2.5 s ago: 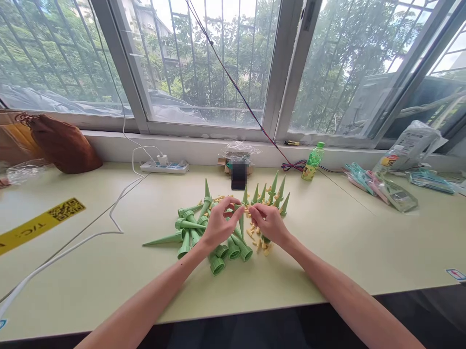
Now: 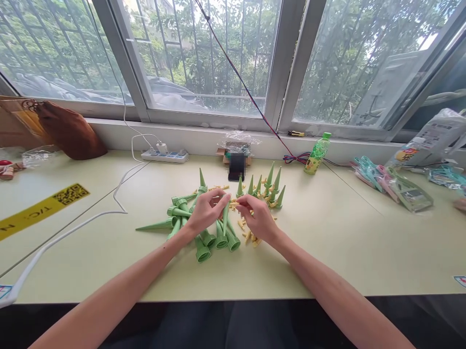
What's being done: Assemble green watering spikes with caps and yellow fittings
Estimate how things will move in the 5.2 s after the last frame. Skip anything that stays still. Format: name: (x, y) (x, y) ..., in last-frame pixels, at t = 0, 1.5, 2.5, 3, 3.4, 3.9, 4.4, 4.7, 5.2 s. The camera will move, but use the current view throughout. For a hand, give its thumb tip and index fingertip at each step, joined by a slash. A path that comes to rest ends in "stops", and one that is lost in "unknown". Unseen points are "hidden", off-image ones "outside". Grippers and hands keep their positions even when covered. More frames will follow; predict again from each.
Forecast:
green watering spike: (226, 213) (232, 209) (233, 207) (233, 206) (239, 209) (247, 200) stops
small yellow fitting: (234, 202) (240, 202) stops
left hand: (231, 196)/(228, 203) (243, 208)/(237, 197) (243, 209)/(239, 197) (241, 208)/(239, 197) (237, 201)/(241, 192) (244, 212)/(247, 200) (244, 212)/(243, 205) (245, 213)/(245, 205) (245, 210)/(247, 205)
right hand: (238, 204)/(236, 207) (245, 203)/(243, 204) (244, 203)/(248, 211) (244, 201)/(247, 210) (248, 196)/(252, 207) (254, 193)/(256, 208) (243, 202)/(245, 201) stops

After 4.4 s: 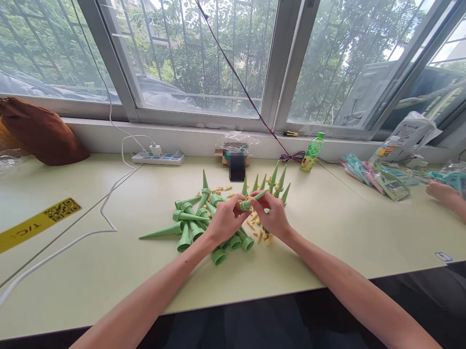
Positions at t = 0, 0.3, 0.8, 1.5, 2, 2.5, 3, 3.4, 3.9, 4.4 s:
green watering spike: (251, 202) (252, 201) (253, 200) (260, 166) (257, 174) stops
left hand: (251, 210)/(249, 204) (252, 211)/(251, 204) (253, 209)/(252, 204) (253, 210)/(249, 219) (254, 214)/(245, 225) (255, 215)/(243, 226) (254, 215)/(241, 226) (254, 215)/(241, 226) (250, 213)/(243, 225) (220, 188)/(219, 178)
right hand: (252, 201)/(251, 200) (252, 200)/(252, 203) (252, 201)/(253, 204) (259, 162)/(261, 167) (256, 170)/(260, 175) (257, 175)/(259, 180) (257, 175)/(259, 181) (261, 176)/(262, 170) (253, 198)/(252, 203) (258, 197)/(254, 200)

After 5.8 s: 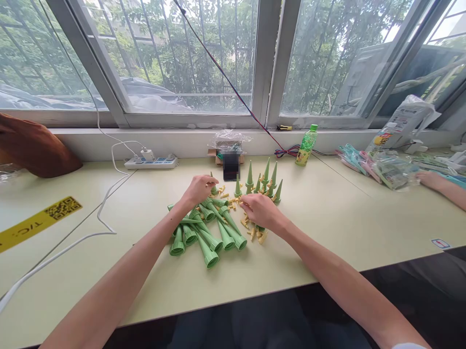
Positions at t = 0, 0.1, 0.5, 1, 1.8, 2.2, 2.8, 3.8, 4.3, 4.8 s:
left hand: (213, 184)/(220, 184) (214, 186)/(221, 187) (212, 177)/(219, 177) (222, 180)/(228, 181) (215, 182)/(220, 183) (212, 187)/(217, 188) (219, 188)/(222, 186) (228, 199)/(229, 204) (237, 201)/(241, 202) (242, 200)/(243, 201)
right hand: (243, 204)/(245, 210) (243, 204)/(245, 210) (242, 205)/(246, 211) (241, 205)/(243, 212) (241, 207)/(245, 215) (240, 208)/(244, 216) (240, 208)/(243, 215) (253, 197)/(248, 200) (260, 199)/(253, 201) (259, 201)/(251, 201)

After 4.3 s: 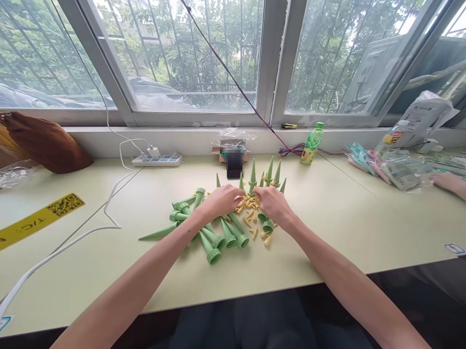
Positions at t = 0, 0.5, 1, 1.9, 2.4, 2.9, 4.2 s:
green watering spike: (218, 183) (218, 183) (218, 183) (218, 183) (218, 183) (218, 188) (221, 196)
left hand: (240, 199)/(244, 200) (245, 198)/(246, 200) (244, 199)/(245, 200) (208, 180)/(209, 181) (220, 192)/(226, 187) (220, 190)/(227, 187) (229, 197)/(224, 196)
right hand: (263, 197)/(256, 200) (262, 200)/(254, 199) (263, 200)/(254, 199) (250, 197)/(246, 198) (251, 197)/(247, 200) (252, 197)/(248, 199) (242, 204)/(233, 201)

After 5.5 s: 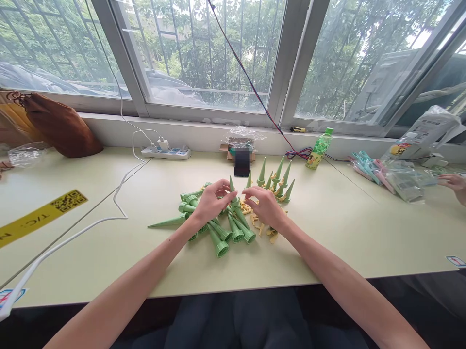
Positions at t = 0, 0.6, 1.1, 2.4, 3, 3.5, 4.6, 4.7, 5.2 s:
left hand: (240, 194)/(233, 195) (242, 195)/(235, 195) (241, 196)/(237, 196) (241, 196)/(241, 195) (241, 197)/(242, 197) (243, 199)/(242, 197) (240, 198)/(241, 198) (239, 195)/(239, 195) (238, 193)/(238, 193)
right hand: (247, 200)/(241, 196) (245, 198)/(239, 195) (243, 200)/(238, 195) (240, 205)/(238, 193) stops

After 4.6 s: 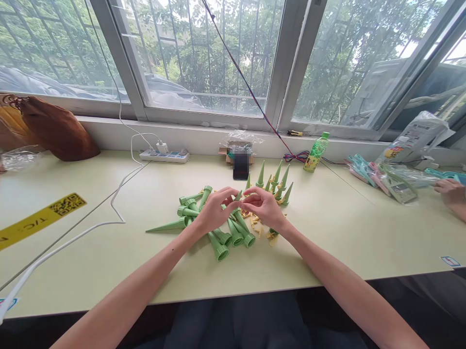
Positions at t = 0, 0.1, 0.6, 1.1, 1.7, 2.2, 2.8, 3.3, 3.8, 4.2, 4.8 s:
green watering spike: (237, 199) (236, 196) (233, 193) (239, 187) (238, 188) (244, 194) (240, 193) (239, 192) (241, 193) (241, 195) (239, 191)
left hand: (240, 201)/(241, 202) (238, 198)/(239, 199) (238, 196)/(238, 196) (242, 203)/(239, 192) (243, 204)/(239, 195) (243, 207)/(245, 199) (243, 205)/(242, 198) (244, 205)/(241, 197) (240, 204)/(244, 197) (240, 204)/(243, 198) (245, 205)/(240, 198)
right hand: (241, 206)/(244, 197) (240, 207)/(243, 196) (240, 207)/(240, 202) (246, 198)/(246, 194) (246, 199)/(246, 197) (250, 193)/(252, 205) (249, 194)/(249, 195) (249, 197)/(247, 198) (249, 196)/(249, 205) (251, 195)/(253, 209) (249, 197)/(247, 198)

